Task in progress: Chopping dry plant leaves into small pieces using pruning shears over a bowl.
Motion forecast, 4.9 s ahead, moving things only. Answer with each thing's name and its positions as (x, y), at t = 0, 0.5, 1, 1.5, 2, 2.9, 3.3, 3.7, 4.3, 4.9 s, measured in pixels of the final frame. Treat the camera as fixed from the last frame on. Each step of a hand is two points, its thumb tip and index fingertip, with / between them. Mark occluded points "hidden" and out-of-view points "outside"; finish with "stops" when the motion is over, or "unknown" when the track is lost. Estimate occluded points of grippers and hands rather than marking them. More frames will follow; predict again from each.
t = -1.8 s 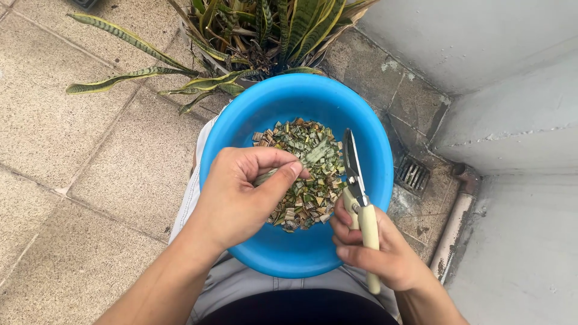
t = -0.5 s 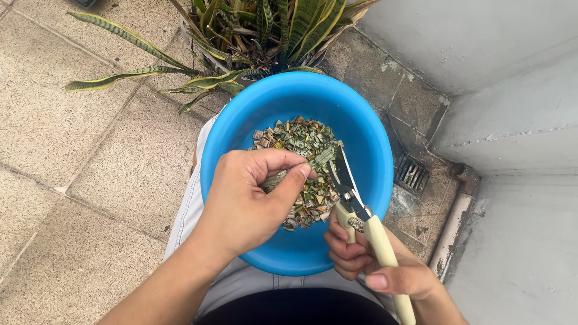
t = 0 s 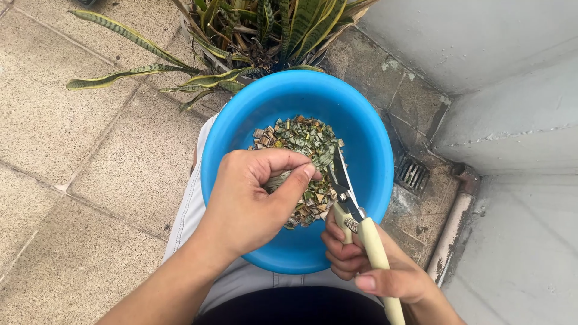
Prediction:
cream-handled pruning shears: (355, 215) (352, 214) (353, 216) (371, 213) (397, 201) (391, 193) (381, 205) (372, 207) (372, 203) (366, 205)
pale green dry leaf strips: (309, 169) (310, 175) (304, 177) (286, 187) (314, 177) (309, 140) (326, 159) (330, 155) (329, 153) (326, 158)
left hand: (310, 170)/(318, 173) (316, 175)/(321, 174) (317, 174)/(319, 178) (311, 178)/(313, 181) (314, 194)/(297, 114) (293, 160)/(295, 167) (311, 174)/(315, 181) stops
right hand: (368, 281)/(343, 238) (356, 275)/(342, 237) (368, 285)/(340, 237) (371, 283)/(338, 230) (398, 282)/(329, 183) (386, 254)/(374, 218) (395, 272)/(360, 227) (388, 279)/(356, 229) (407, 276)/(354, 223) (387, 277)/(352, 229)

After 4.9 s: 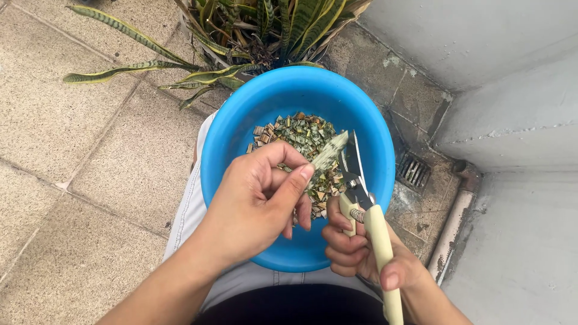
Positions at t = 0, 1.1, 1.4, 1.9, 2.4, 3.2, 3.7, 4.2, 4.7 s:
cream-handled pruning shears: (364, 203) (354, 205) (356, 211) (362, 212) (358, 215) (358, 215) (391, 205) (393, 198) (383, 195)
pale green dry leaf strips: (323, 156) (323, 165) (322, 160) (322, 160) (328, 166) (328, 163) (307, 158) (293, 145) (323, 150)
left hand: (311, 172)/(310, 179) (315, 175)/(315, 183) (313, 169)/(313, 176) (308, 166)/(309, 174) (320, 168)/(320, 176) (322, 166)/(321, 174) (294, 171)/(305, 152) (277, 155)/(276, 155) (304, 160)/(301, 167)
right hand: (386, 276)/(351, 227) (346, 264)/(348, 229) (385, 278)/(347, 236) (390, 272)/(352, 234) (361, 276)/(354, 235) (371, 276)/(354, 238) (425, 268)/(375, 236) (411, 261)/(382, 228) (392, 263)/(372, 225)

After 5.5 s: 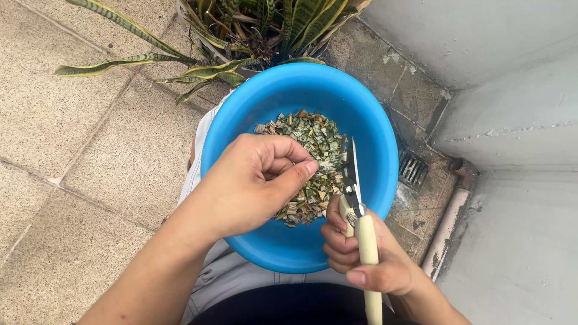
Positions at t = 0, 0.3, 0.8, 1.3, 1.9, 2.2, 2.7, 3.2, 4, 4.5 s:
cream-handled pruning shears: (358, 211) (353, 215) (359, 215) (364, 215) (359, 211) (361, 209) (353, 208) (370, 205) (362, 205) (353, 204)
pale green dry leaf strips: (325, 165) (322, 166) (326, 170) (319, 159) (328, 169) (318, 159) (327, 159) (323, 168) (312, 154) (321, 155)
left hand: (313, 170)/(312, 180) (309, 168)/(309, 176) (315, 171)/(314, 179) (306, 160)/(306, 167) (318, 171)/(315, 176) (306, 160)/(306, 167) (319, 160)/(317, 167) (314, 170)/(308, 176) (305, 153)/(301, 159) (316, 158)/(313, 162)
right hand: (358, 273)/(345, 231) (344, 272)/(346, 237) (354, 271)/(348, 234) (385, 278)/(347, 237) (374, 274)/(345, 231) (350, 264)/(352, 229) (347, 264)/(344, 229) (370, 264)/(355, 225) (350, 258)/(351, 224) (343, 258)/(343, 226)

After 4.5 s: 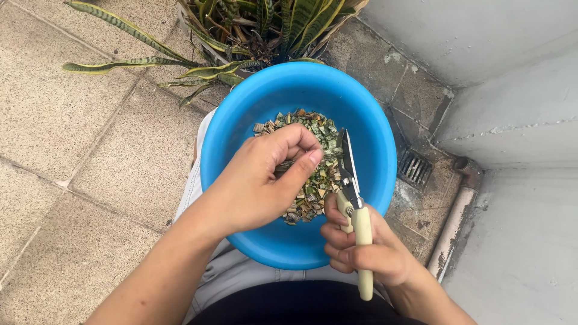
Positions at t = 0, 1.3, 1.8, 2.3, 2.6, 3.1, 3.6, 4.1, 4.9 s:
pale green dry leaf strips: (322, 154) (314, 166) (305, 155) (307, 156) (313, 157) (309, 141) (327, 159) (316, 150) (317, 148)
left hand: (316, 158)/(315, 162) (309, 166)/(315, 167) (303, 157)/(305, 160) (303, 157)/(304, 162) (316, 158)/(314, 161) (295, 139)/(298, 146) (319, 162)/(315, 163) (304, 153)/(304, 158) (308, 150)/(305, 156)
right hand: (345, 258)/(346, 226) (378, 272)/(342, 228) (368, 275)/(342, 232) (361, 258)/(347, 220) (366, 264)/(335, 219) (365, 265)/(344, 226) (364, 257)/(341, 221) (375, 263)/(345, 224) (368, 268)/(340, 225)

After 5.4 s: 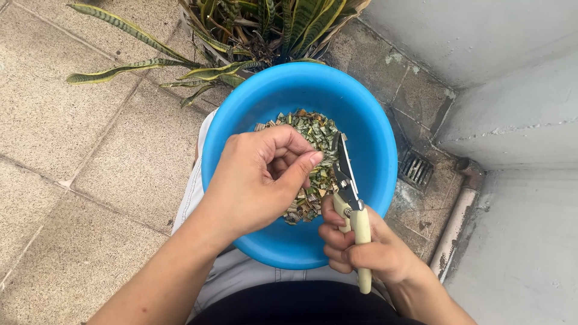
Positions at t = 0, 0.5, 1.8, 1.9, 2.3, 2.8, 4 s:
cream-handled pruning shears: (353, 205) (355, 206) (359, 200) (349, 208) (347, 200) (357, 210) (337, 210)
pale green dry leaf strips: (326, 158) (328, 164) (313, 147) (314, 140) (326, 157) (329, 144) (325, 175)
left hand: (317, 158)/(312, 163) (319, 163)/(310, 169) (301, 148)/(300, 152) (305, 143)/(307, 146) (320, 157)/(316, 163) (320, 147)/(317, 147) (319, 177)/(320, 174)
right hand: (350, 260)/(343, 226) (366, 267)/(334, 222) (360, 255)/(341, 217) (357, 269)/(329, 226) (347, 254)/(335, 217) (366, 270)/(336, 225) (335, 262)/(332, 228)

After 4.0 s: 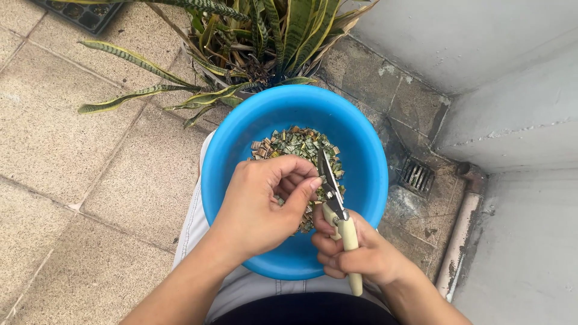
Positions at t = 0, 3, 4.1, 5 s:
cream-handled pruning shears: (339, 215) (424, 205) (427, 172) (334, 117)
left hand: (315, 183)/(316, 180) outside (119, 48)/(123, 43) (171, 22)/(169, 21)
right hand: (339, 268)/(335, 234) (438, 262)/(387, 197) (446, 207)/(389, 161) (354, 153)/(333, 66)

